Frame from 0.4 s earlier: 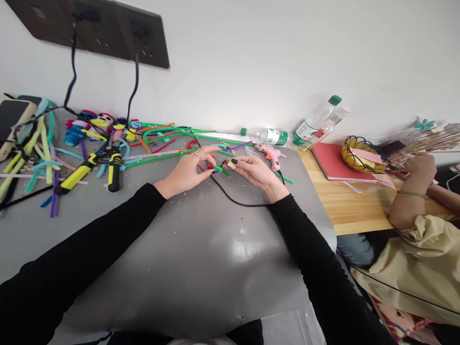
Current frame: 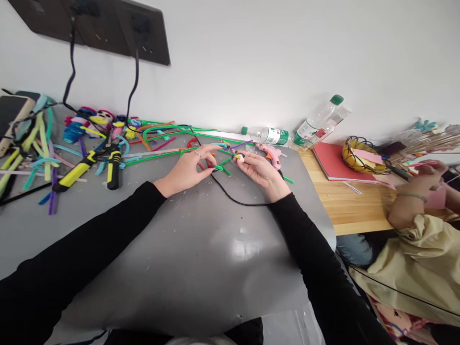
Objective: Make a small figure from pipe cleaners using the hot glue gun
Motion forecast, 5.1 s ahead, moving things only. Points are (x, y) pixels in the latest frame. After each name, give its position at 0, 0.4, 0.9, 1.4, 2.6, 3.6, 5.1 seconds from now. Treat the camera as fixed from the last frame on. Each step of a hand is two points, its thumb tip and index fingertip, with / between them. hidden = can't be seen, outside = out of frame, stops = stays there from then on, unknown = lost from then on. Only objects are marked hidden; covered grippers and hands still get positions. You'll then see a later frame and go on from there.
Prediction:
small pale yellow pipe cleaner coil: (239, 158) (238, 156) (231, 161) (219, 164) (219, 163) hidden (219, 162)
right hand: (238, 158)/(238, 152) (239, 154)/(240, 154) (232, 159)/(235, 158) (222, 166)/(228, 168) stops

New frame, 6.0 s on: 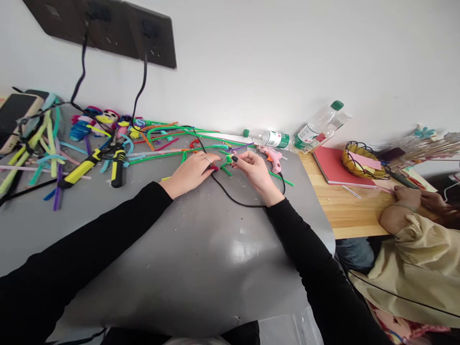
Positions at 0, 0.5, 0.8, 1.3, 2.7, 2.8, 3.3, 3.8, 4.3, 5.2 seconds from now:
small pale yellow pipe cleaner coil: (230, 158) (227, 160) (225, 163) hidden (223, 165) (222, 164) (224, 163) (222, 163) (221, 166) (218, 167)
small green pipe cleaner coil: (229, 161) (226, 163) (224, 166) stops
small magenta pipe cleaner piece: (214, 168) (218, 163) (220, 168) (221, 168) (218, 162) (216, 159) hidden hidden hidden hidden
left hand: (213, 169)/(220, 162) (213, 163)/(220, 154) (221, 168)/(222, 160) (221, 166)/(220, 167) (216, 161)/(215, 161) (214, 158)/(211, 158) (222, 169)/(222, 158) (223, 168)/(223, 157) (224, 169)/(226, 162) (223, 169)/(223, 159)
right hand: (234, 158)/(237, 160) (231, 160)/(236, 162) (226, 163)/(232, 164) (224, 166)/(230, 165) (223, 170)/(219, 165) (223, 169)/(222, 164) (224, 167)/(226, 161) (225, 168)/(229, 156) (228, 173)/(225, 156) (272, 160)/(280, 155)

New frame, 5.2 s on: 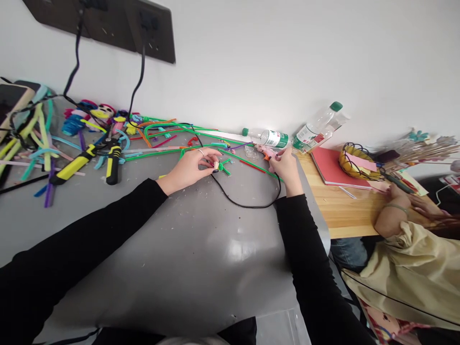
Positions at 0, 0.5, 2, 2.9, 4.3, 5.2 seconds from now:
pink hot glue gun: (270, 152) (269, 151) (245, 149) stops
right hand: (271, 160)/(278, 154) (269, 161)/(279, 153) (248, 158)/(257, 158) (244, 159)/(252, 160) (247, 158)/(255, 160) (251, 157)/(259, 159)

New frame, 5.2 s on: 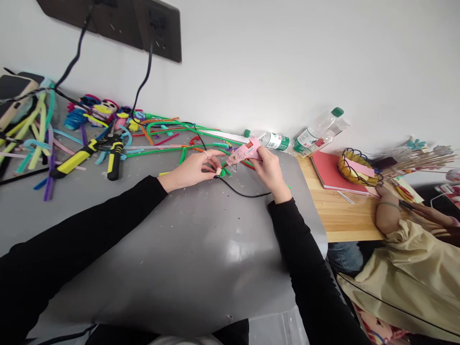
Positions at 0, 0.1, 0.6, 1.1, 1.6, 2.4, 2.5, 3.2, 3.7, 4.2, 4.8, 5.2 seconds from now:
pink hot glue gun: (246, 151) (246, 151) (246, 150) (248, 149) (255, 146) (247, 152) stops

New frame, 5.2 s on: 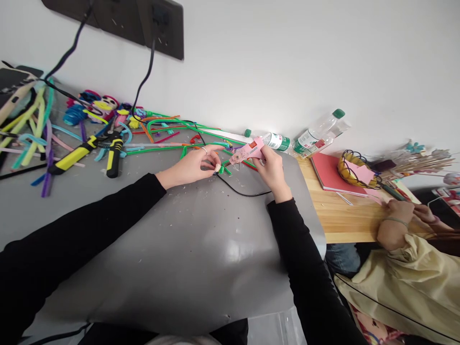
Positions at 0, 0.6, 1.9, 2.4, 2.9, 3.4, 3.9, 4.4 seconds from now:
pink hot glue gun: (249, 150) (257, 147) (275, 161) stops
small pale yellow pipe cleaner coil: (218, 168) (218, 167) (210, 147) (214, 152) (220, 161) (221, 163) (220, 163) (219, 158)
small green pipe cleaner coil: (222, 170) (222, 168) (215, 147) (218, 154) (224, 165) (223, 168) (223, 167) (222, 162)
small magenta pipe cleaner piece: hidden hidden (219, 164) (236, 154) (232, 156) (228, 164) (228, 163) (226, 160)
left hand: (218, 174)/(226, 150) (218, 173)/(225, 150) (208, 152)/(209, 129) (216, 159)/(214, 136) (221, 165)/(222, 148) (221, 168)/(222, 150) (221, 168)/(222, 151) (220, 162)/(218, 154)
right hand: (256, 158)/(262, 160) (261, 155)/(266, 157) (220, 163)/(218, 165) (238, 154)/(234, 151) (234, 159)/(233, 159) (232, 162)/(228, 166) stops

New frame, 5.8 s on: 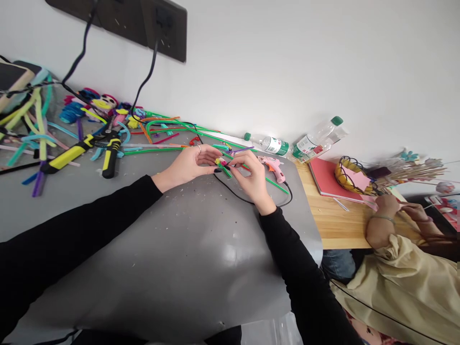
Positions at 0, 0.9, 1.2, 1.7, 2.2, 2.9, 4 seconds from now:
left hand: (223, 172)/(221, 158) (223, 165)/(224, 158) (221, 164)/(225, 159) (222, 165)/(223, 154) (223, 162)/(221, 158) (223, 163)/(222, 161) (219, 164)/(221, 159)

